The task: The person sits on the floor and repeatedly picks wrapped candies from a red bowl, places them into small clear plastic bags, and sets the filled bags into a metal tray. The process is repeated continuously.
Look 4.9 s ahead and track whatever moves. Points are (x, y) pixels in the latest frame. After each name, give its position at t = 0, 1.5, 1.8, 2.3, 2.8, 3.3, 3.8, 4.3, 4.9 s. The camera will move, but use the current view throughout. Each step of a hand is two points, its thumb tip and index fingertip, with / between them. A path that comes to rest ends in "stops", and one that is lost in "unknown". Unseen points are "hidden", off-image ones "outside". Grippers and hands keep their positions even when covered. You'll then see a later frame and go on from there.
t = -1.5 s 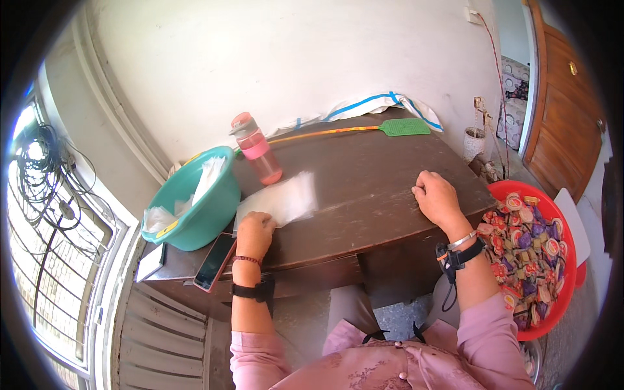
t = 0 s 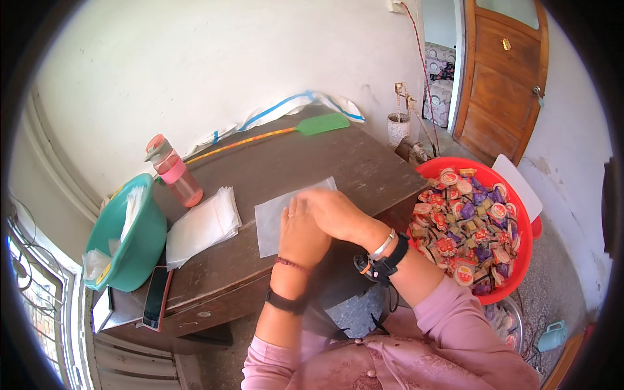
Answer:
clear plastic bag: (293, 214) (308, 215) (300, 216) (300, 215) (297, 215) (294, 212) (292, 209) (285, 210) (301, 206)
left hand: (322, 218)/(313, 198) (305, 214)/(307, 204) (331, 211)/(326, 209) (333, 210)/(323, 209) (327, 211)/(320, 215) (322, 208)/(318, 213) (315, 209)/(307, 195) (299, 210)/(295, 186) (289, 198)/(290, 180)
right hand: (312, 199)/(303, 195) (344, 184)/(337, 177) (345, 181)/(338, 178) (342, 183)/(335, 181) (340, 179)/(335, 178) (321, 195)/(326, 197) (325, 195)/(329, 194) (322, 193)/(328, 193) (322, 195)/(325, 189)

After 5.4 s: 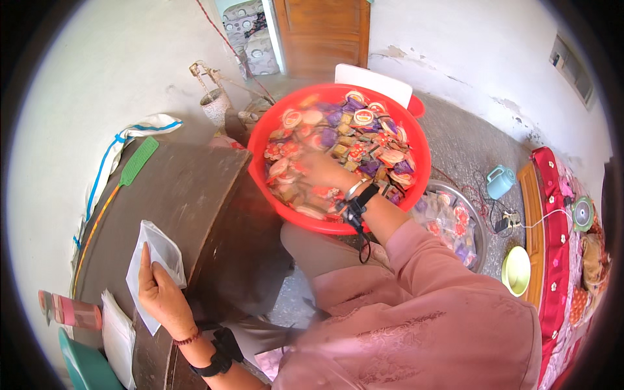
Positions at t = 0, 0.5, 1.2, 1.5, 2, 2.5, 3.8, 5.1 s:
red flower-shaped candy pack: hidden hidden (274, 156) (190, 221) (185, 231) (171, 244) (149, 286) (147, 287)
left hand: (151, 267)/(142, 248) (156, 266)/(145, 248) (167, 261)/(157, 246) (168, 259)/(161, 245) (170, 255)/(164, 241) (169, 252)/(164, 245) (174, 255)/(176, 254) (169, 256)/(162, 246)
right hand: (299, 177)/(297, 170) (322, 206)/(305, 183) (273, 160)/(264, 151) (181, 211)/(178, 210) (174, 219)/(183, 217) (176, 233)/(181, 229) (154, 246)/(151, 253) (341, 185)/(340, 179)

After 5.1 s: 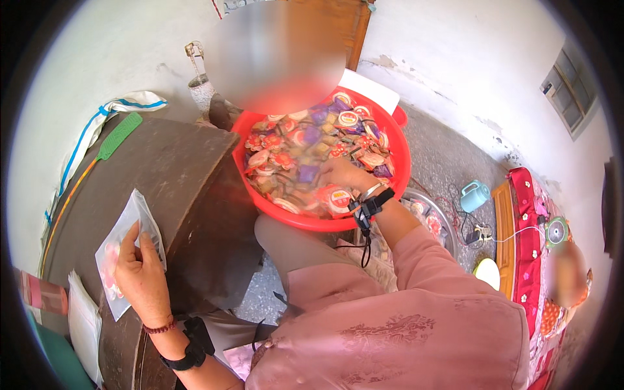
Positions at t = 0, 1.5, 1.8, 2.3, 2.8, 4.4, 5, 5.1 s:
clear plastic bag: (130, 252) (129, 250) (128, 252) (126, 255) (129, 253) (137, 248) (139, 241) (140, 242)
red flower-shaped candy pack: (116, 268) (116, 269) (116, 271) (115, 271) (113, 272) (124, 257) hidden hidden
red flower-shaped candy pack: hidden (279, 151) (182, 188) (156, 214) (147, 222) (141, 240) hidden hidden
left hand: (142, 235)/(135, 224) (146, 239)/(140, 224) (147, 240)/(140, 224) (150, 235)/(143, 223) (137, 238)/(130, 226) (125, 264)/(119, 264) (133, 249)/(127, 238) (132, 250)/(126, 239)
right hand: (321, 182)/(320, 176) (282, 145)/(277, 144) (190, 176)/(195, 181) (153, 208)/(164, 206) (154, 217)/(161, 219) (152, 216)/(156, 206) (134, 244)/(124, 232) (135, 243)/(126, 233)

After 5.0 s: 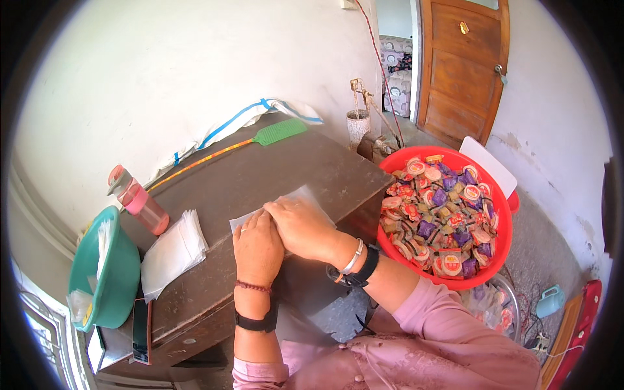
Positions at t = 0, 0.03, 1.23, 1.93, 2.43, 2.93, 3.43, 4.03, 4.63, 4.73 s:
clear plastic bag: (281, 219) (281, 221) (264, 233) (265, 230) (271, 228) (277, 221) (279, 221) (284, 217) (277, 218) (278, 214)
red flower-shaped candy pack: hidden hidden (251, 240) (252, 237) (255, 235) (260, 225) (265, 225) (275, 221) (268, 223) (269, 219)
red flower-shaped candy pack: hidden hidden (278, 226) (279, 224) (283, 220) (288, 215) (289, 217) (293, 215) (283, 220) (285, 219)
left hand: (273, 223)/(270, 212) (272, 223)/(269, 212) (236, 235)/(234, 226) (267, 256)/(242, 231) (259, 259)/(240, 232) (285, 234)/(287, 218) (272, 235)/(272, 220) (273, 237)/(276, 218) (267, 238)/(269, 219) (268, 234)/(270, 215)
right hand: (277, 219)/(272, 207) (278, 219)/(273, 208) (292, 209)/(293, 205) (291, 209)/(292, 204) (300, 208)/(299, 197) (303, 203)/(304, 196) (305, 203)/(306, 193) (306, 197)/(318, 197) (288, 213)/(297, 207) (292, 207)/(300, 203)

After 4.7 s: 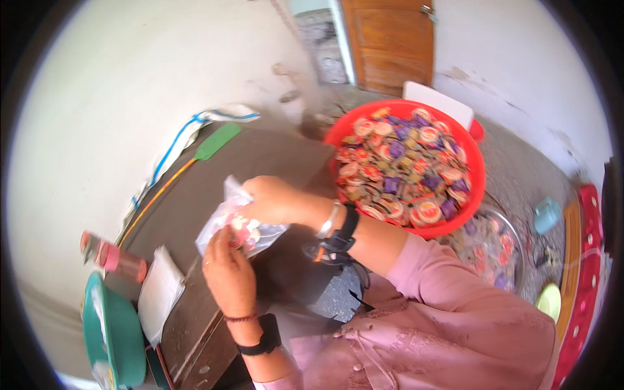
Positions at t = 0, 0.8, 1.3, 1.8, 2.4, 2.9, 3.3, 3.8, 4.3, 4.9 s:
clear plastic bag: (239, 222) (513, 171) (485, 266) (488, 259) (488, 259) hidden hidden hidden hidden hidden
red flower-shaped candy pack: (234, 230) (504, 171) (476, 264) (478, 254) hidden hidden hidden hidden hidden hidden
red flower-shaped candy pack: (246, 225) (519, 175) (488, 273) (494, 260) hidden hidden hidden hidden hidden hidden
clear plastic bag: hidden hidden hidden hidden hidden hidden (157, 297) (157, 297) (158, 296) (225, 244)
left hand: (230, 248)/(225, 229) (233, 243)/(214, 230) (231, 246)/(214, 231) (230, 246)/(214, 232) (226, 256)/(218, 241) (242, 247)/(234, 237) (247, 245)/(235, 233) (165, 300)/(155, 286) (167, 306)/(166, 307) (247, 241)/(246, 240)
right hand: (242, 214)/(249, 206) (524, 174)/(526, 174) (511, 280)/(511, 282) (513, 284)/(513, 287) (491, 230)/(488, 230) (404, 153)/(405, 154) (260, 173)/(264, 170) (255, 188)/(259, 183) (254, 188)/(259, 184) (241, 200)/(257, 194)

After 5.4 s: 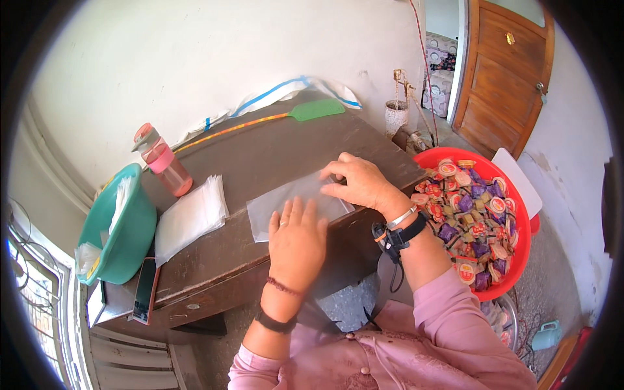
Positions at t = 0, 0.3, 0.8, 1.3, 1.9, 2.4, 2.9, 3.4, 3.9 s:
left hand: (320, 220)/(309, 201) (266, 236)/(253, 222) (266, 218)/(264, 219) (260, 219)/(252, 211) (325, 201)/(310, 180) (294, 213)/(270, 196) (289, 223)/(272, 199) (283, 218)/(261, 200) (275, 217)/(257, 199)
right hand: (327, 191)/(327, 177) (329, 184)/(327, 177) (330, 182)/(329, 178) (330, 182)/(330, 178) (331, 183)/(331, 176) (330, 183)/(330, 176) (254, 217)/(259, 203) (297, 195)/(311, 174) (339, 171)/(339, 168)

